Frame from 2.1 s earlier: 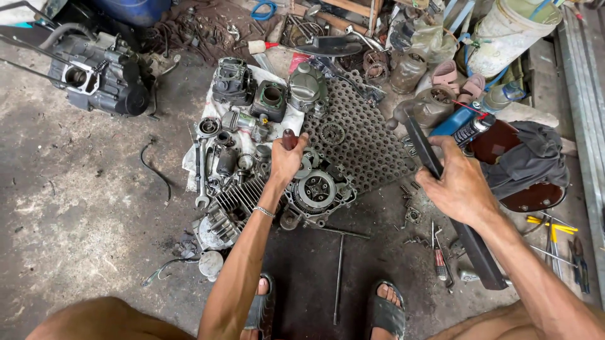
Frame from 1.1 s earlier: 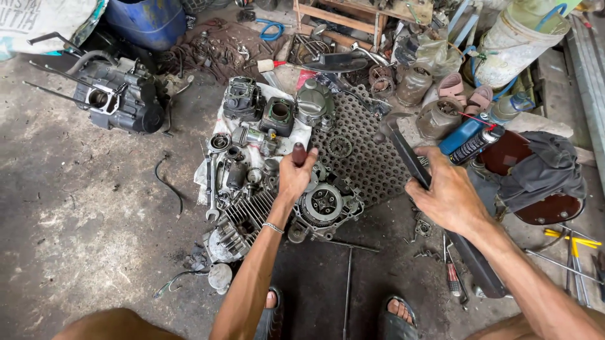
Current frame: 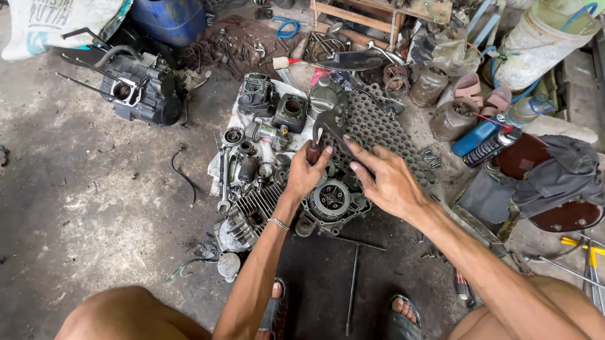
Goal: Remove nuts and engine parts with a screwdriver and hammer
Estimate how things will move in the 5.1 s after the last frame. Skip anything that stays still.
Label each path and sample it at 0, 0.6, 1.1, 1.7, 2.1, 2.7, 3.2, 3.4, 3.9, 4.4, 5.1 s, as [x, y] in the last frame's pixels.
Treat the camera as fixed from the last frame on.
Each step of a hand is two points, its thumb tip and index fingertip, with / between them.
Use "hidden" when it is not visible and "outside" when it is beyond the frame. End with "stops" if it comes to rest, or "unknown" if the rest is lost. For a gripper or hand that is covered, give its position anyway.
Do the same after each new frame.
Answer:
claw hammer with black handle: [344, 146] [337, 152] [330, 154] [329, 158] [329, 155] [326, 155] [326, 150] [328, 145] [329, 148] [328, 154] [322, 157]
right hand: [357, 169]/[346, 144] [354, 173]/[342, 149] [356, 174]/[342, 151] [349, 180]/[333, 157] [349, 178]/[333, 156] [349, 178]/[332, 156] [350, 173]/[334, 149] [354, 170]/[344, 146] [350, 173]/[335, 152] [353, 178]/[336, 156] [348, 179]/[334, 159]

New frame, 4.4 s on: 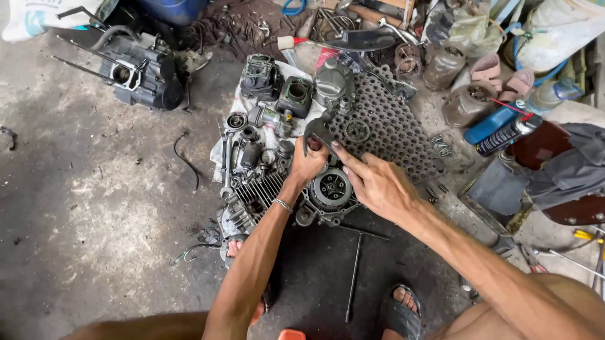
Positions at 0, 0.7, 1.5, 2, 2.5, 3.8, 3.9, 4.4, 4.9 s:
claw hammer with black handle: [328, 142] [323, 145] [337, 141] [371, 134] [383, 119] [396, 154] [396, 171] [400, 225] [404, 282]
red-handled screwdriver: [315, 144] [312, 147] [312, 143] [309, 153] [314, 143] [281, 153] [284, 157] [358, 204] [345, 193]
round metal rotor with gear: [319, 165] [319, 165] [319, 165] [319, 165] [319, 165] [322, 170] [326, 174] [400, 228] [391, 212]
left hand: [328, 139]/[325, 154] [332, 142]/[324, 156] [320, 131]/[324, 150] [326, 165]/[313, 148] [339, 145]/[321, 154] [249, 128]/[267, 143] [255, 129]/[273, 147] [337, 173]/[344, 192] [320, 165]/[335, 184]
right hand: [354, 168]/[337, 144] [348, 169]/[334, 148] [354, 164]/[339, 141] [374, 154]/[363, 128] [387, 147]/[376, 121] [404, 179]/[395, 161] [406, 196]/[399, 180] [396, 260]/[408, 218] [379, 222]/[389, 204]

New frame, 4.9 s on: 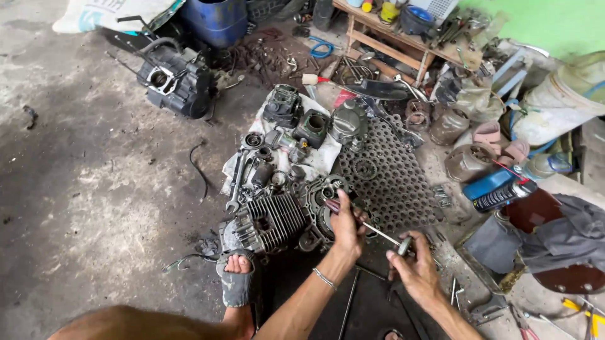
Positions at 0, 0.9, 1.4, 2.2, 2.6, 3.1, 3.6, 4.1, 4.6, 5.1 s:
red-handled screwdriver: [361, 222] [394, 251] [397, 256] [391, 252] [391, 259] [390, 259] [391, 267] [388, 261] [388, 255] [345, 232]
round metal rotor with gear: [404, 247] [442, 260] [439, 251] [431, 247] [429, 252] [426, 254] [426, 260] [422, 252] [418, 244] [563, 216]
left hand: [341, 191]/[353, 212] [400, 254]/[385, 253] [405, 261]/[385, 268] [398, 258]/[380, 265] [398, 264]/[378, 274] [396, 265]/[377, 276] [396, 268]/[376, 278] [393, 267]/[377, 279] [388, 259]/[369, 274] [347, 240]/[339, 248]
right hand: [390, 256]/[400, 240] [421, 265]/[431, 247] [422, 249]/[425, 245] [412, 247]/[416, 241] [410, 252]/[417, 246] [409, 252]/[415, 244] [409, 253]/[416, 246] [408, 253]/[409, 249] [399, 246]/[409, 242] [579, 198]/[538, 191]

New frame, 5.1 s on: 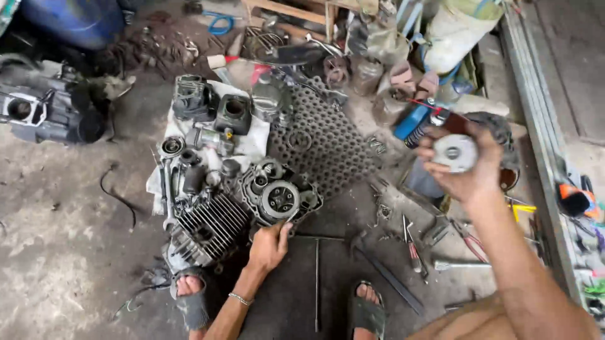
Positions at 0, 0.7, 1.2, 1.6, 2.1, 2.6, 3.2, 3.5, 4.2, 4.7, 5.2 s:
red-handled screwdriver: [286, 222] [301, 259] [293, 265] [302, 254] [292, 281] stops
round metal rotor with gear: [455, 153] [353, 214] [356, 227] [354, 214] stops
left hand: [289, 229]/[284, 239] [305, 259]/[294, 273] [295, 268]/[287, 279] [304, 258]/[296, 264] [284, 268]/[281, 272] [261, 193]/[263, 175] [291, 197]/[288, 188] [313, 211]/[309, 190] [271, 209]/[259, 202] [271, 206]/[262, 200] [273, 203]/[260, 197]
right hand: [463, 134]/[432, 136] [358, 207]/[358, 208] [360, 225]/[359, 223] [338, 229]/[335, 238] [297, 266]/[297, 272] [300, 271]/[300, 271] [316, 273]/[321, 266] [315, 272]/[321, 266] [293, 199]/[294, 193] [291, 196]/[292, 187] [290, 199]/[295, 188]

